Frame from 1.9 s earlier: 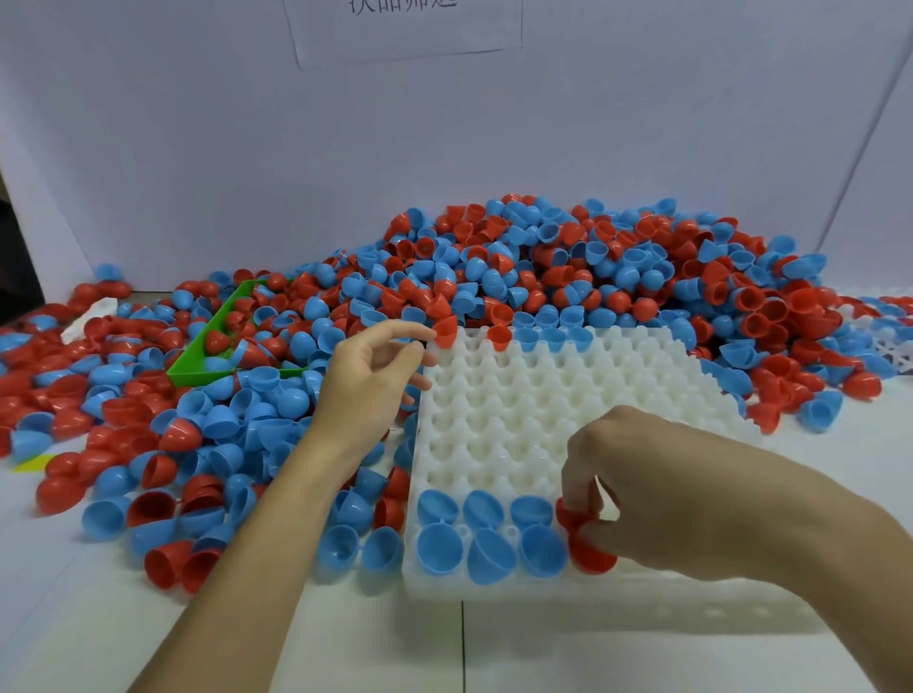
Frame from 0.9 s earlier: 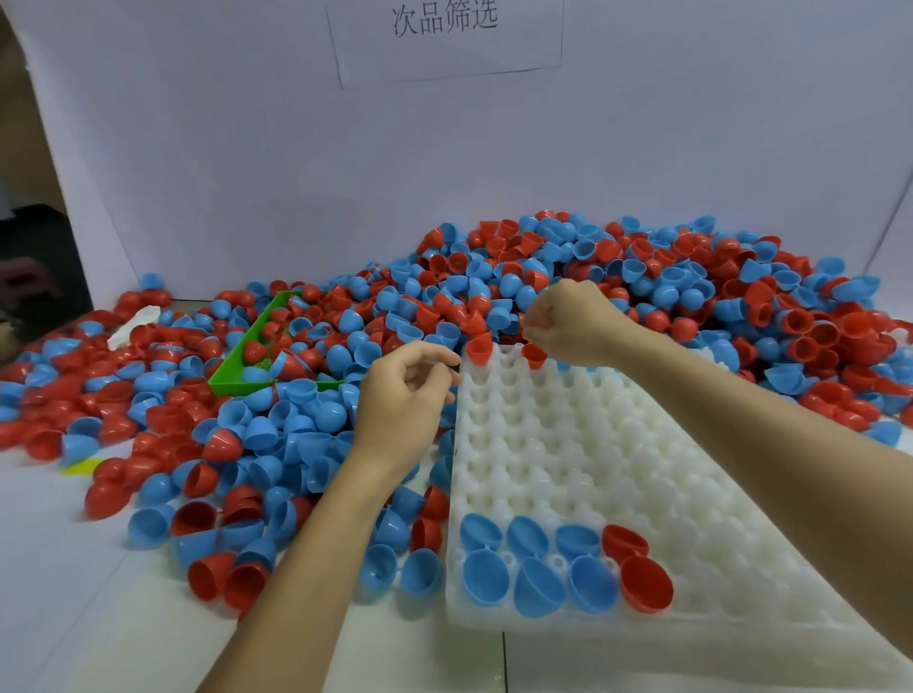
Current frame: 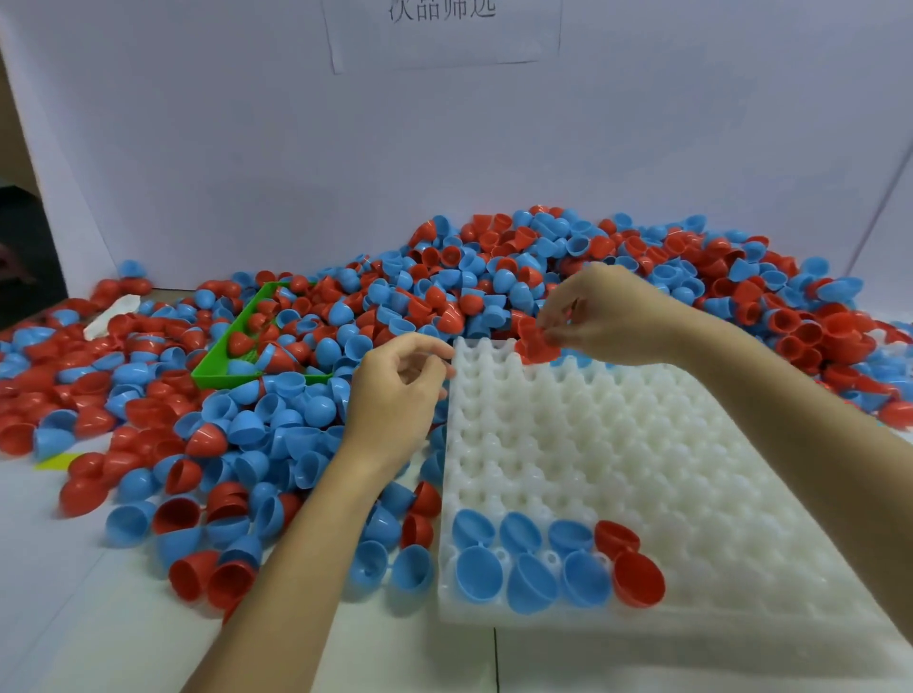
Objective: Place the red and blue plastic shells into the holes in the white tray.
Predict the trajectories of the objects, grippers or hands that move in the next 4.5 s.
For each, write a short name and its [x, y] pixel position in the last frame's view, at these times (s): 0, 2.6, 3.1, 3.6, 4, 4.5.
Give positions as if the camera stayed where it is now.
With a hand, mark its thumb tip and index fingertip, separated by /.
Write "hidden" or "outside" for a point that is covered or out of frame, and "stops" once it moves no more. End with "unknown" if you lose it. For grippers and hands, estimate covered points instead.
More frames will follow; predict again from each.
red hinged plastic shell: [535, 339] hidden hidden [667, 554] stops
handful of red and blue shells: hidden hidden hidden hidden [341, 312] [323, 331]
red hinged plastic shell: hidden hidden hidden hidden [358, 348] [350, 366]

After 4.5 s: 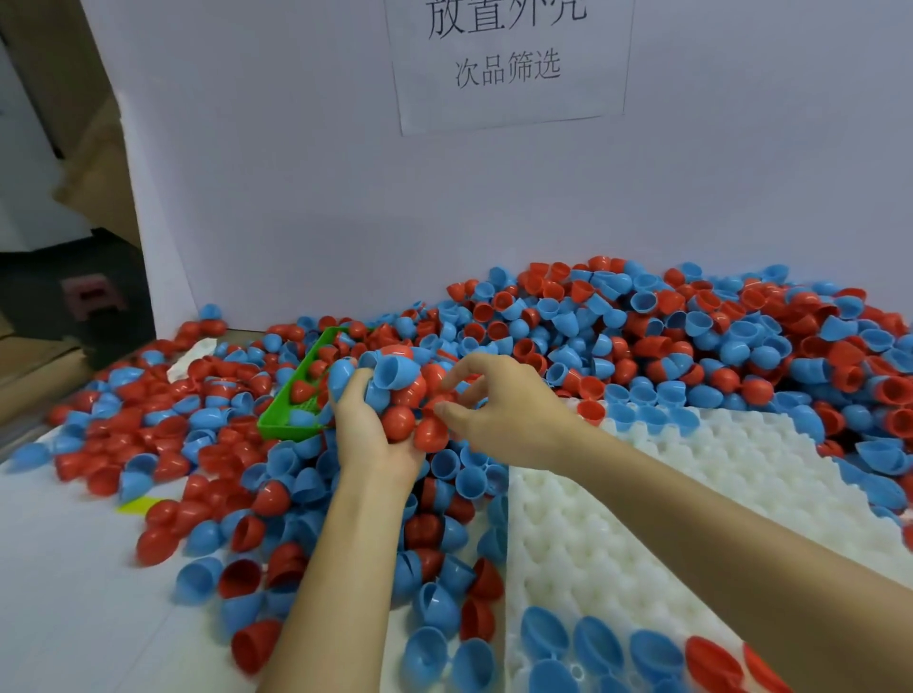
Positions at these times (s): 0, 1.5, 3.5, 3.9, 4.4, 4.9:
handful of red and blue shells: [388, 391] [388, 390] [395, 390] [410, 388] [399, 386] [395, 387]
red hinged plastic shell: [414, 429] [391, 437] outside stops
red hinged plastic shell: hidden hidden [444, 397] [460, 397] [450, 378] [439, 384]
left hand: [386, 362]/[410, 366] [387, 368]/[396, 394] [383, 361]/[396, 357] [407, 359]/[418, 362] [396, 363]/[412, 362] [393, 367]/[401, 371]
right hand: [436, 403]/[440, 387] [392, 431]/[400, 439] [758, 559]/[739, 554] [484, 414]/[479, 412] [463, 389]/[464, 403] [442, 383]/[461, 406]

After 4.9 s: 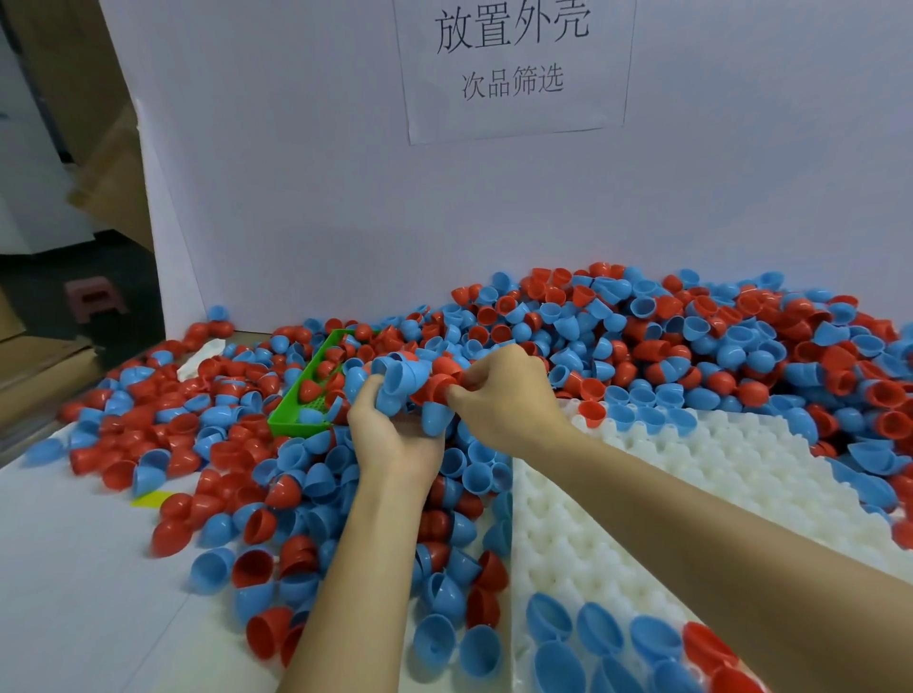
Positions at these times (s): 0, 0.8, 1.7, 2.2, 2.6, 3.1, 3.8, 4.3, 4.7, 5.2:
red hinged plastic shell: [447, 383] [618, 397] [738, 507] [721, 507] [815, 529] outside outside stops
red plastic shell: hidden [444, 375] [447, 377] [448, 379] [450, 386] [443, 385] [448, 387] [449, 396] [531, 275] hidden
left hand: [402, 367]/[410, 370] [402, 366]/[405, 365] [403, 369]/[406, 356] [406, 371]/[408, 357] [406, 367]/[409, 338] [399, 369]/[401, 348] [399, 368]/[408, 365] [403, 372]/[410, 373] [406, 369]/[406, 374] [409, 370]/[415, 373]
right hand: [449, 382]/[467, 405] [614, 383]/[620, 402] [784, 477]/[709, 488] [701, 501]/[726, 503] [791, 513]/[775, 503] [900, 692]/[878, 683] [729, 511]/[734, 531] [424, 405]/[446, 377] [537, 266]/[532, 266] [455, 330]/[451, 330]

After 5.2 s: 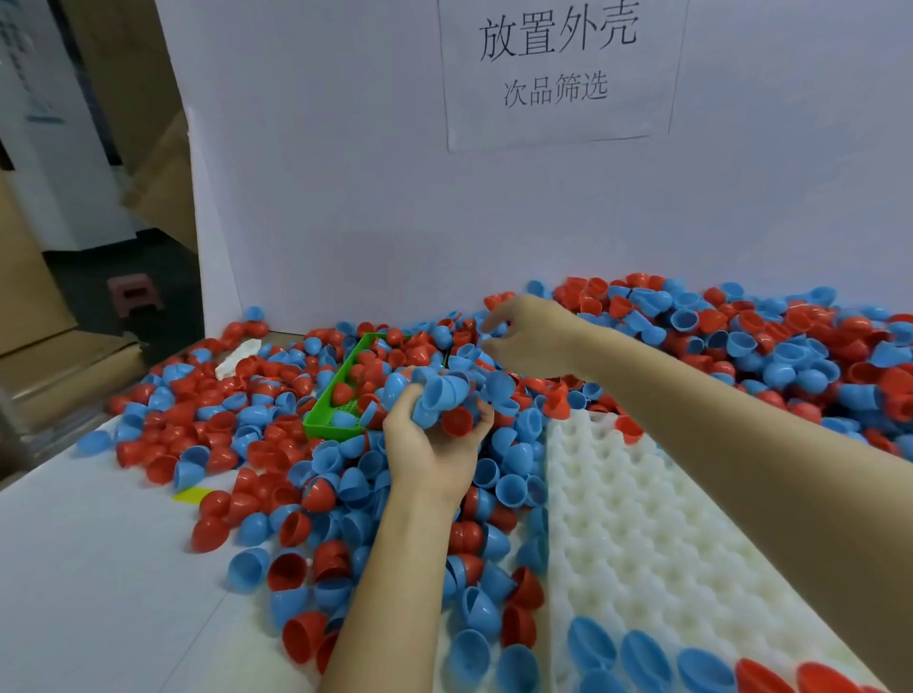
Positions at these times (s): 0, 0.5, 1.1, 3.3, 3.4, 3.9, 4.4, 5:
red plastic shell: hidden hidden [539, 385] [565, 414] stops
blue plastic shell: hidden hidden hidden hidden hidden hidden [477, 389] [535, 397]
left hand: [446, 379]/[451, 381] [447, 374]/[453, 374] [449, 376]/[454, 376] [453, 393]/[447, 365] [462, 392]/[454, 364] [454, 380]/[454, 374] [464, 379]/[473, 372] [458, 380]/[451, 390]
right hand: [491, 338]/[486, 338] [525, 366]/[511, 349] [565, 395]/[544, 378] outside outside [543, 414]/[538, 402] [486, 371]/[483, 375] [550, 399]/[534, 391]

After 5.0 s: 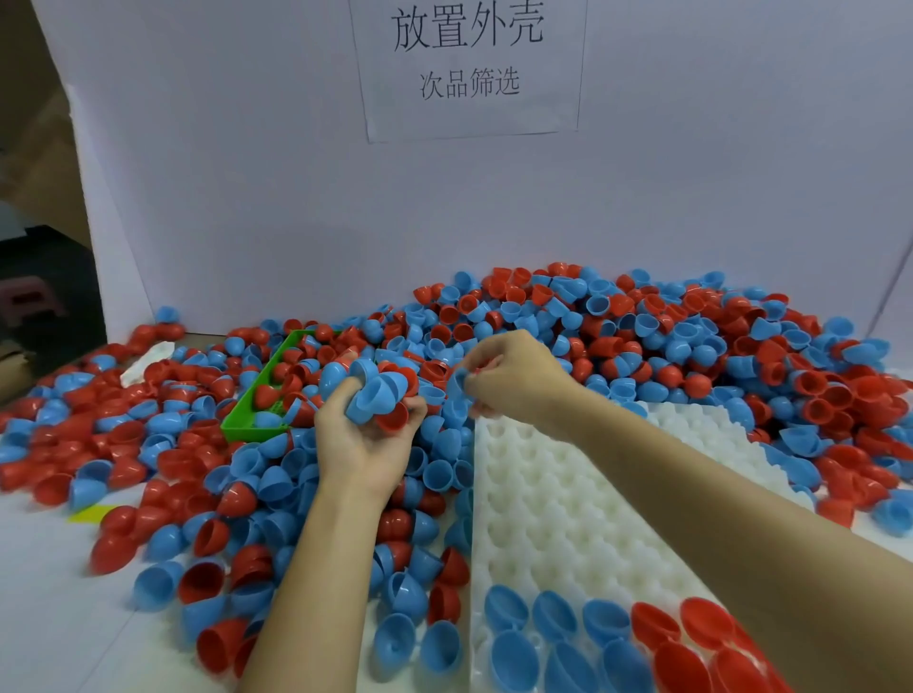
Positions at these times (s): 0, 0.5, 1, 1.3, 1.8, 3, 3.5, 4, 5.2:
handful of red and blue shells: [371, 391] [377, 393] [382, 397] [376, 385] [373, 396] hidden hidden [379, 399] [389, 386]
blue hinged plastic shell: hidden hidden hidden hidden [397, 381] hidden hidden outside hidden
left hand: [382, 372]/[373, 381] [385, 370]/[380, 372] [396, 365]/[408, 359] [402, 365]/[414, 359] [391, 366]/[403, 353] unknown
right hand: [474, 385]/[458, 379] [461, 326]/[440, 300] [420, 384]/[411, 375] [422, 357]/[428, 377] [404, 370]/[364, 352] unknown

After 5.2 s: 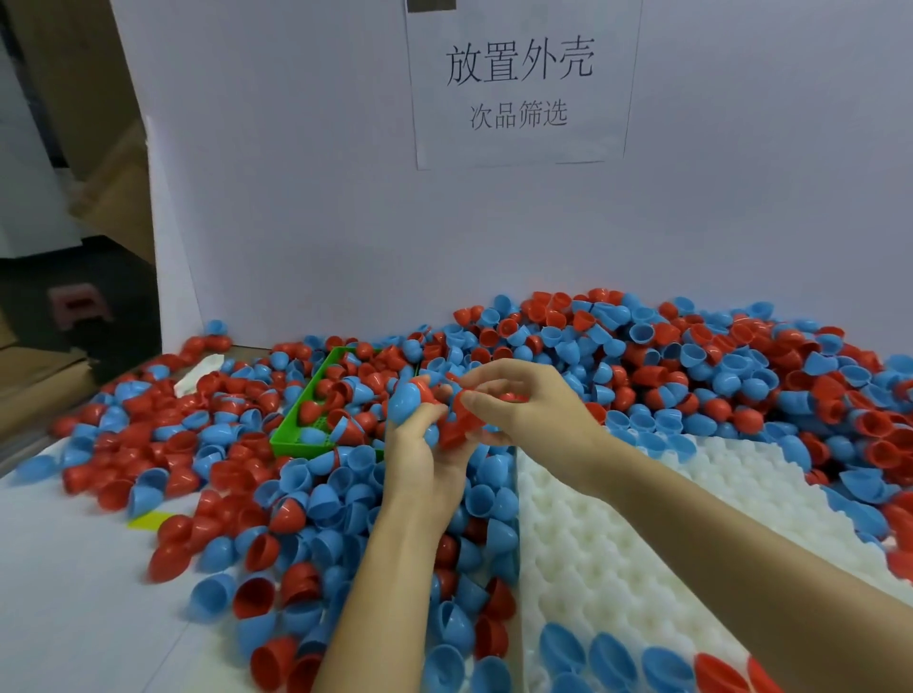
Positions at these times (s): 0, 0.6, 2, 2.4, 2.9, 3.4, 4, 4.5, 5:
red plastic shell: [465, 407] [473, 259] hidden hidden hidden hidden hidden hidden hidden
red hinged plastic shell: [454, 429] [465, 421] [457, 425] [504, 453] [553, 583] stops
blue hinged plastic shell: hidden hidden hidden hidden hidden hidden [470, 415] [475, 405] [487, 426]
left hand: [450, 405]/[456, 385] [453, 404]/[447, 379] [448, 405]/[443, 396] [453, 398]/[449, 399] [446, 401]/[443, 391] [449, 400]/[455, 393] [454, 395]/[471, 387] [469, 399]/[468, 377] [472, 403]/[483, 399]
right hand: [461, 394]/[455, 385] [476, 254]/[480, 237] [471, 423]/[452, 405] [500, 443]/[491, 441] [549, 562]/[558, 567] [558, 524]/[527, 520] [483, 384]/[479, 379] [481, 389]/[475, 383] [517, 404]/[477, 409]

